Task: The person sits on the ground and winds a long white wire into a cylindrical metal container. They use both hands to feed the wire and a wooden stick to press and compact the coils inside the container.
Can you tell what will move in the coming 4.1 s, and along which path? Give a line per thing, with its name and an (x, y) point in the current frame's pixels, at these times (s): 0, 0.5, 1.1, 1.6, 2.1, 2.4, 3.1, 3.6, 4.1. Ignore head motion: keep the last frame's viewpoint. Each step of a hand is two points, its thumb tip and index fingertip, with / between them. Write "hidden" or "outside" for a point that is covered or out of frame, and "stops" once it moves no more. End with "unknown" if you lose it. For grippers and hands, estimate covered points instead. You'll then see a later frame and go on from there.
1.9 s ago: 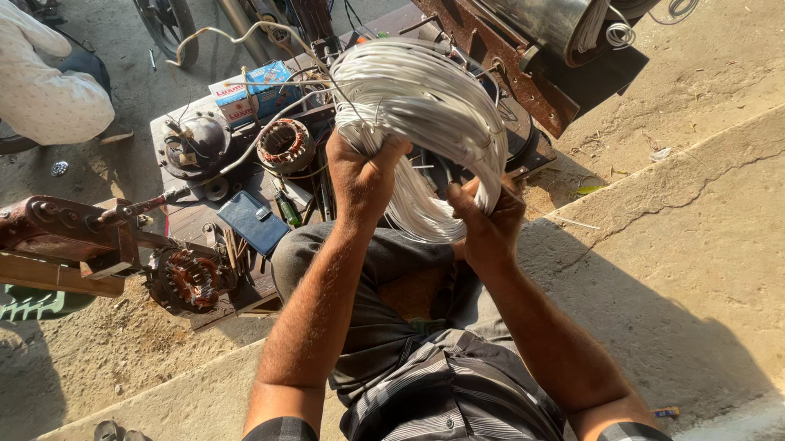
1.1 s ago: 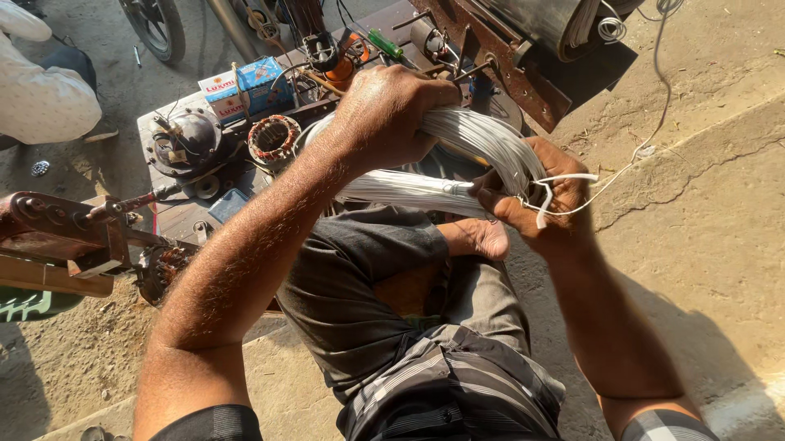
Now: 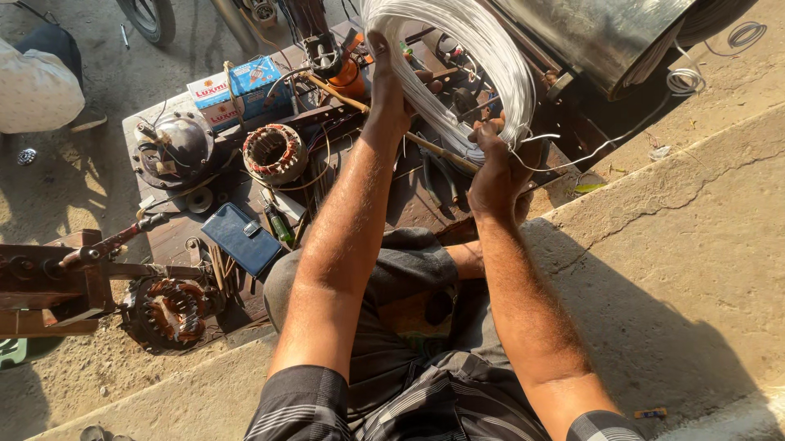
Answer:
large bundle of white wire coils: (451, 67) (453, 76) (461, 99) (459, 99) (451, 102) (449, 98) (452, 97) (453, 104) (452, 114)
left hand: (372, 42)/(409, 54) (403, 96)/(377, 102) (450, 124)/(416, 122) (469, 163)/(475, 146) (480, 184)/(480, 161) (480, 185)/(479, 165) (477, 175)/(480, 172) (488, 178)/(494, 168) (493, 182)/(493, 183)
right hand: (489, 132)/(496, 119) (484, 135)/(505, 114) (503, 154)/(494, 121) (507, 151)/(501, 131) (511, 152)/(510, 151) (501, 177)/(520, 166) (485, 176)/(489, 167) (497, 201)/(496, 198) (534, 193)/(520, 196)

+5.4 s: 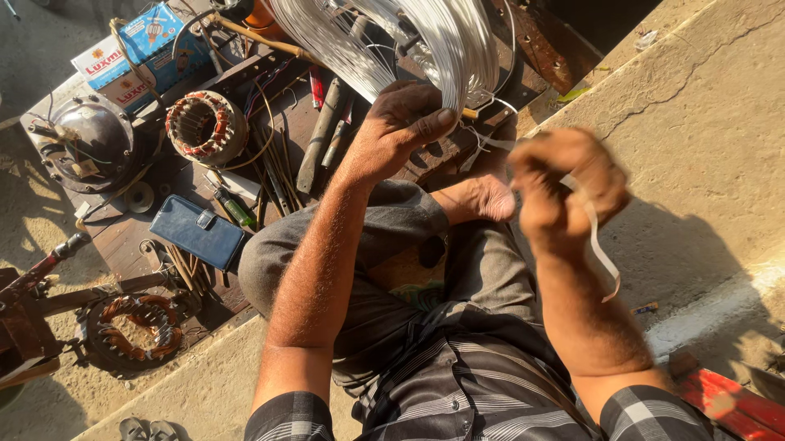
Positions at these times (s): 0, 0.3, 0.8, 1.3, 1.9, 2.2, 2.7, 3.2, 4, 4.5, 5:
large bundle of white wire coils: (390, 43) (386, 42) (394, 41) (381, 32) (398, 26) (413, 14) (436, 10) (436, 10) outside outside outside
small white wire coil: hidden hidden hidden hidden (344, 38) (334, 25) (333, 16) (312, 4) outside (243, 61) (97, 156)
white tie strip: (577, 196) (521, 196) hidden hidden hidden hidden hidden hidden hidden hidden hidden
white tie strip: hidden hidden hidden hidden (494, 77) (503, 74) (538, 148) hidden hidden hidden hidden
left hand: (451, 117)/(455, 116) (450, 111)/(454, 112) (445, 126)/(451, 103) (448, 120)/(451, 101) (434, 107)/(426, 54) (440, 103)/(414, 63) (429, 71)/(409, 39) outside (350, 37)/(317, 43) (252, 82)/(247, 99) outside/(39, 203)
right hand: (530, 156)/(525, 160) (467, 154)/(467, 169) (592, 125)/(555, 146) (440, 131)/(480, 97) (480, 84)/(474, 92) (489, 75)/(481, 104) (658, 170)/(625, 171) (298, 100)/(300, 80) (391, 25)/(397, 2) outside outside

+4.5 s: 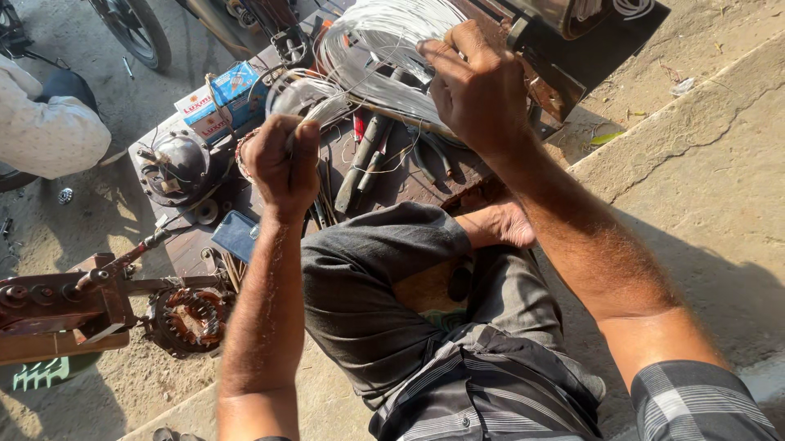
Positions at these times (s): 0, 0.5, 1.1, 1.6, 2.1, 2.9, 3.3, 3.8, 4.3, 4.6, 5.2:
large bundle of white wire coils: (399, 55) (397, 56) (411, 76) stops
small white wire coil: (304, 108) (187, 176) (267, 154) (357, 199) (460, 240) (471, 303) (431, 276) (408, 312) (472, 297) (526, 236) (619, 216)
left hand: (309, 123)/(304, 137) (85, 204)/(142, 209) (410, 313)/(353, 304) (475, 301)/(482, 277) (420, 317)/(359, 266) (324, 311)/(349, 321) (258, 307)/(306, 325) (225, 354)/(284, 347) (388, 356)/(402, 294) (380, 306)/(339, 224) (497, 349)/(446, 267)
right hand: (437, 54)/(426, 37) (446, 44)/(433, 27) (424, 108)/(428, 80) (498, 253)/(466, 222) (596, 283)/(575, 253) (616, 279)/(587, 256) (586, 293)/(580, 279) (553, 318)/(555, 267) (565, 277)/(554, 265) (617, 290)/(594, 279) (725, 307)/(681, 279)

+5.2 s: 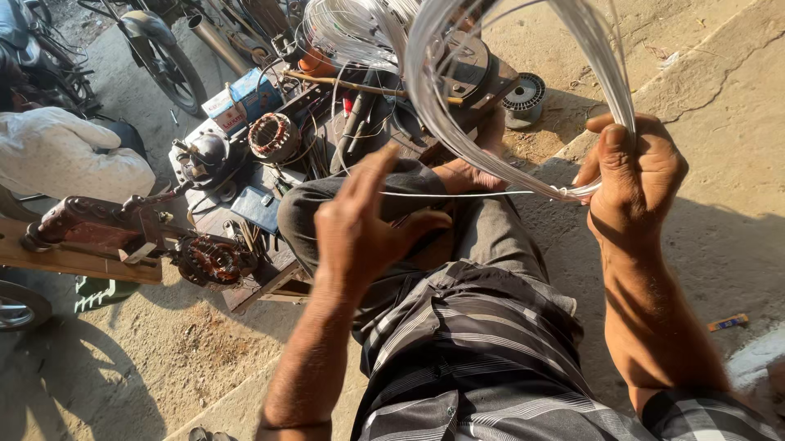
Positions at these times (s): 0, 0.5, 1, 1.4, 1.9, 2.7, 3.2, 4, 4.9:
small white wire coil: (521, 86) (470, 131) (484, 215) (463, 218) (490, 197) (464, 188) (462, 192) (447, 148) (489, 159)
left hand: (444, 223)/(391, 147) (427, 95)/(421, 97) (452, 177)/(472, 187) (444, 165)/(457, 163) (275, 93)/(285, 96) (332, 127)/(330, 118) (340, 136)/(327, 125) (326, 77)/(329, 71) (460, 103)/(472, 133)
right hand: (613, 135)/(590, 140) (512, 182)/(549, 110) (484, 163)/(471, 144) (464, 168)/(453, 163) (499, 143)/(493, 143) (474, 150)/(469, 145) (471, 156)/(464, 151) (452, 119)/(443, 105) (494, 122)/(486, 103)

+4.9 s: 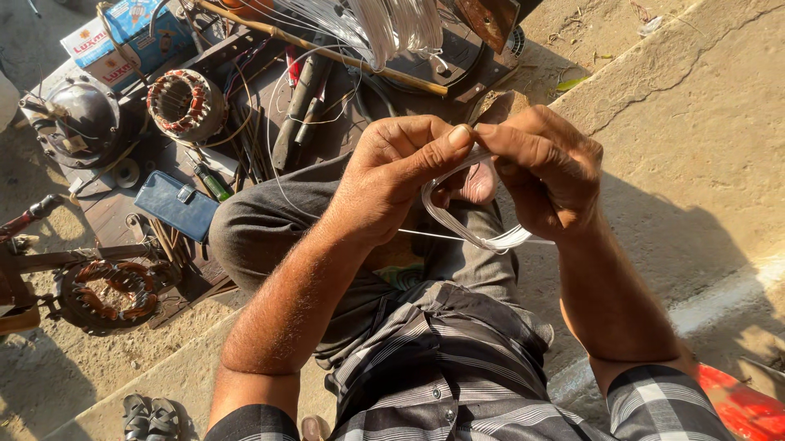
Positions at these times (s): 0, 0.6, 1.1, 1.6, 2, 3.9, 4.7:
small white wire coil: (481, 202) (487, 213) (491, 229) (509, 218) (479, 198) (527, 103) (440, 118)
left hand: (453, 133)/(463, 166) (476, 159)/(487, 160) (448, 170)/(497, 164) (498, 178)/(505, 134) (474, 158)/(467, 113) unknown
right hand: (488, 145)/(484, 131) (487, 168)/(499, 151) (509, 191)/(527, 167) (521, 151)/(532, 140) (503, 148)/(511, 118) (605, 25)/(580, 22) (497, 40)/(475, 35)

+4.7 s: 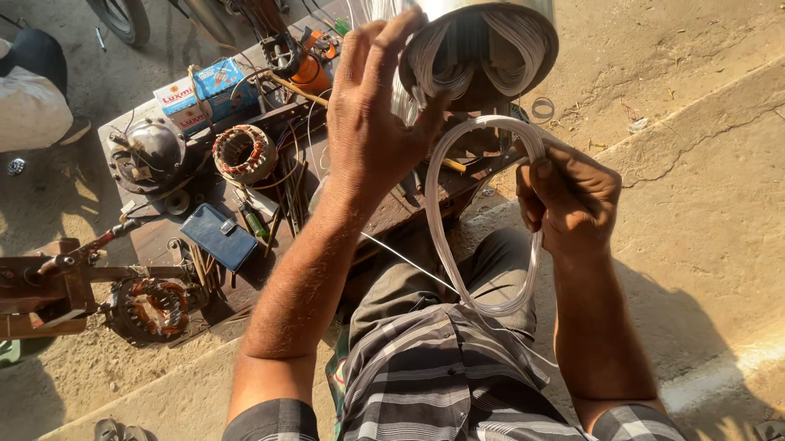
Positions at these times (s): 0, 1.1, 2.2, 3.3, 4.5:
small white wire coil: (486, 214) (483, 245) (489, 234) (508, 230) (477, 237)
cylindrical metal motor housing: (478, 49) (482, 79) stops
left hand: (438, 92)/(409, 21) (471, 165)/(482, 164) (454, 110)/(473, 175) (458, 175)/(492, 193) (425, 146)/(447, 143)
right hand: (544, 165)/(524, 155) (491, 206)/(498, 174) (504, 206)/(511, 188) (518, 183)/(530, 177) (506, 185)/(523, 162)

